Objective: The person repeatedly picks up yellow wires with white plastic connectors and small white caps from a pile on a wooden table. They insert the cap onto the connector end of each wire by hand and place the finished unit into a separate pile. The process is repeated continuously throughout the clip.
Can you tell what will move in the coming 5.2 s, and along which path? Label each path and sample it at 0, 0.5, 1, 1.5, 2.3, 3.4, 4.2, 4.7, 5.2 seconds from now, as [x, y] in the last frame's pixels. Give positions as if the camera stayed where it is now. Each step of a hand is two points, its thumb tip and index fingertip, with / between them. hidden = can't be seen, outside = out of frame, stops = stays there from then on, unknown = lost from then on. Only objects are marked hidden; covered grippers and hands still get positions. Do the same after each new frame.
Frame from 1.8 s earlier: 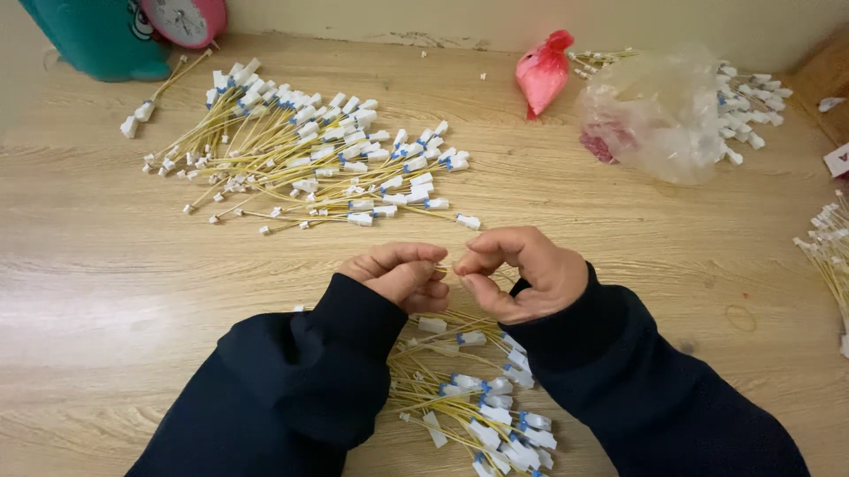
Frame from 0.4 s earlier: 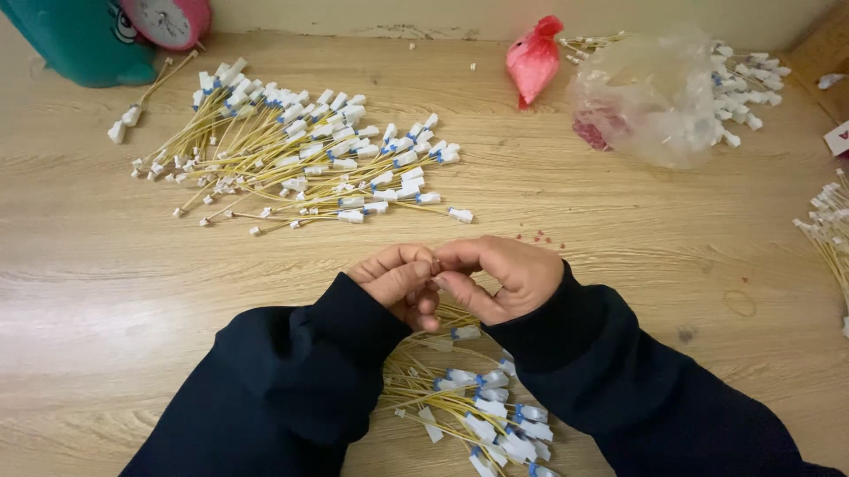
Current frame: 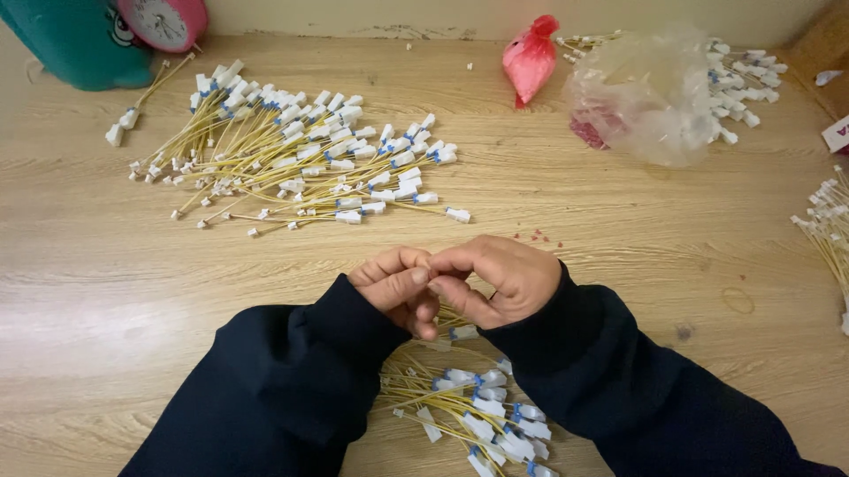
yellow wire with white connector: [444, 285] [450, 304] [472, 322] [438, 265] [457, 270] [463, 274] [461, 266] [464, 262] [477, 267]
left hand: [427, 274]/[431, 275] [427, 275]/[434, 277] [431, 272]/[438, 271] [410, 244]/[414, 246] [419, 259]/[423, 244] [423, 264]/[418, 243] [419, 254]/[414, 230] [423, 255]/[417, 231] [430, 265]/[425, 241]
right hand: [431, 285]/[418, 272] [427, 285]/[420, 272] [439, 274]/[427, 270] [435, 269]/[429, 259] [439, 262]/[437, 257] [437, 265]/[430, 261] [430, 261]/[425, 256] [436, 260]/[429, 254] [440, 267]/[437, 255]

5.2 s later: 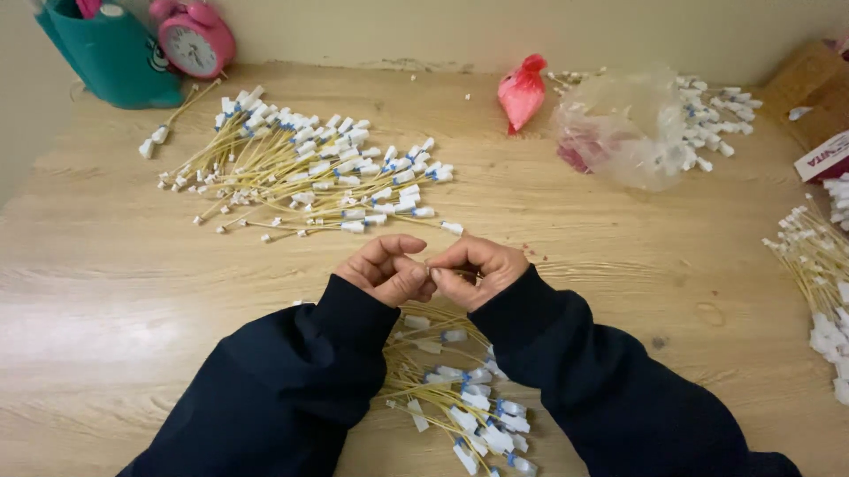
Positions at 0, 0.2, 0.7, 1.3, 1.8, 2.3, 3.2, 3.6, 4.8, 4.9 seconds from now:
yellow wire with white connector: [466, 273] [465, 271] [468, 267] [463, 273] [458, 268] [447, 246] hidden hidden hidden hidden
yellow wire with white connector: hidden hidden hidden hidden hidden hidden [452, 314] [461, 270] [464, 260] [462, 267]
left hand: [423, 270]/[420, 248] [424, 267]/[420, 238] [417, 265]/[426, 259] [424, 268]/[428, 266] [408, 253]/[422, 257] [397, 245]/[408, 249] [389, 244]/[397, 233] [394, 246]/[410, 244] [419, 279]/[417, 264] [415, 272]/[415, 263]
right hand: [433, 272]/[430, 261] [428, 268]/[424, 259] [438, 263]/[433, 257] [433, 270]/[431, 263] [443, 267]/[435, 254] [456, 248]/[453, 236] [468, 312]/[471, 304] [475, 271]/[476, 267] [484, 252]/[485, 253] [481, 261]/[481, 261]

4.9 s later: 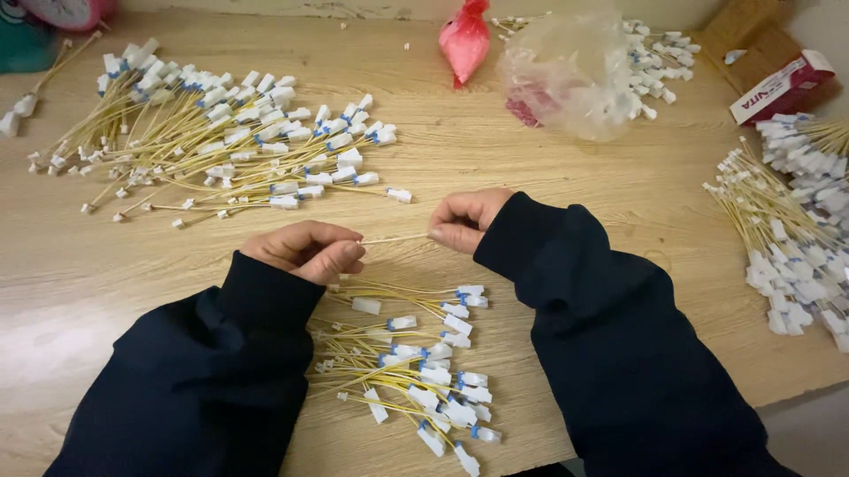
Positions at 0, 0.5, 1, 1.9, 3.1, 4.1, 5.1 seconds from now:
yellow wire with white connector: [411, 237] [367, 217] [381, 240] [390, 251] [387, 254] [397, 240] [402, 250]
left hand: [359, 247]/[358, 237] [327, 222]/[318, 232] [320, 222]/[324, 219] [375, 250]/[375, 238] [357, 243]/[367, 245] [356, 240]/[353, 220] [363, 245]/[370, 248]
right hand: [431, 229]/[432, 229] [497, 199]/[494, 186] [455, 216]/[458, 210] [379, 226]/[380, 236] [357, 242]/[349, 234] [376, 242]/[367, 235] [368, 247]/[359, 242]

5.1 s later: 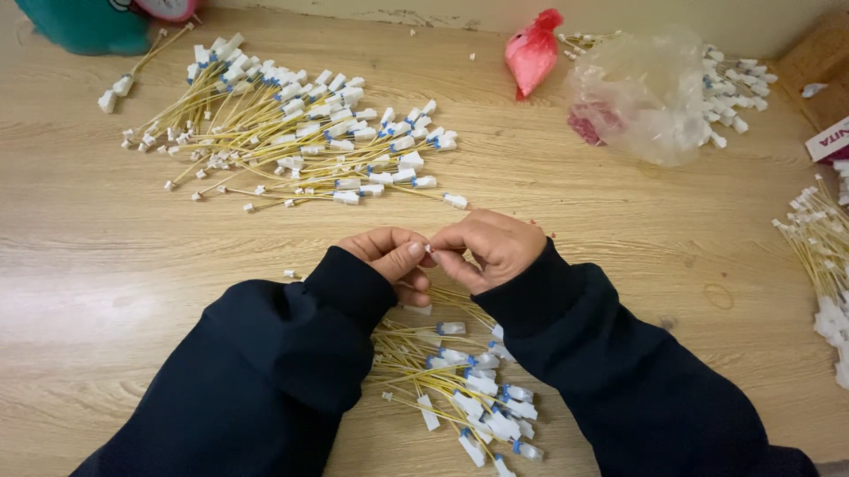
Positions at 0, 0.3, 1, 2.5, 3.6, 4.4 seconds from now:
yellow wire with white connector: [462, 254] [462, 258] [462, 254] [471, 251] [413, 233] hidden
left hand: [422, 245]/[427, 249] [421, 248]/[427, 251] [419, 249]/[424, 254] [428, 252]/[431, 250] [385, 198]/[396, 215] [399, 225]/[404, 214]
right hand: [431, 248]/[424, 242] [434, 250]/[422, 253] [435, 250]/[425, 244] [440, 252]/[439, 245] [453, 230]/[450, 205] [492, 272]/[494, 263]

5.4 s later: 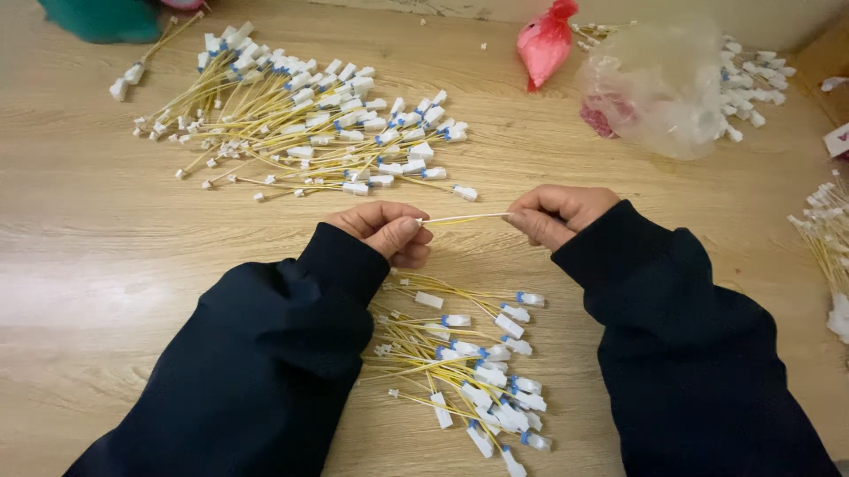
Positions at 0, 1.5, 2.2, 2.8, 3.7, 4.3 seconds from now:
yellow wire with white connector: [480, 216] [446, 217] [436, 237] [436, 240] [446, 236] [451, 233]
left hand: [416, 222]/[422, 218] [402, 213]/[391, 222] [433, 227]/[430, 216] [421, 222]/[425, 223] [421, 224]/[422, 231] [421, 228]/[423, 235]
right hand: [513, 210]/[510, 219] [556, 230]/[559, 222] [437, 211]/[434, 225] [428, 215]/[427, 216] [429, 223]/[418, 219] [427, 226]/[426, 222]

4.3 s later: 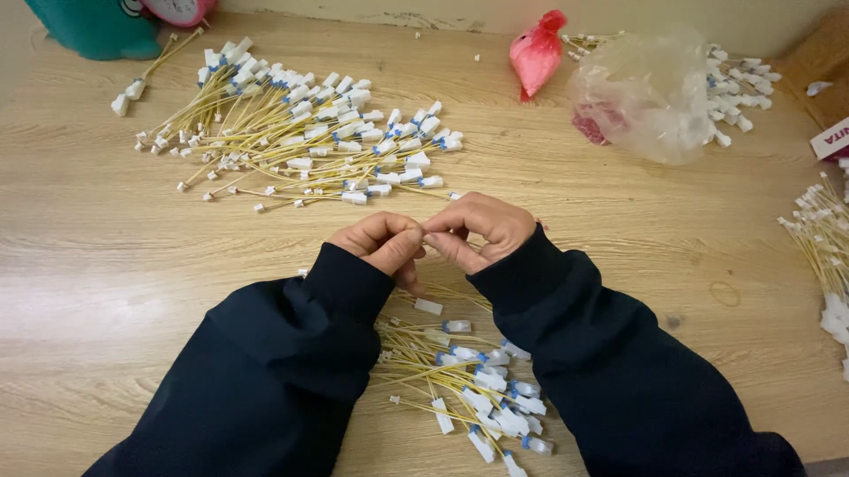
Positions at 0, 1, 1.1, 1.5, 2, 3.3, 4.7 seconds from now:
yellow wire with white connector: [448, 238] [450, 237] [451, 236] [451, 237] [452, 242] [460, 241] [372, 189]
left hand: [419, 234]/[421, 241] [414, 229]/[419, 235] [412, 227]/[419, 235] [414, 228]/[419, 234] [414, 230]/[415, 239] [418, 231]/[424, 236] [321, 177]/[310, 163]
right hand: [424, 233]/[423, 228] [426, 235]/[425, 233] [426, 235]/[423, 233] [429, 234]/[427, 233] [426, 234]/[419, 235] [430, 228]/[427, 220] [552, 232]/[549, 218]

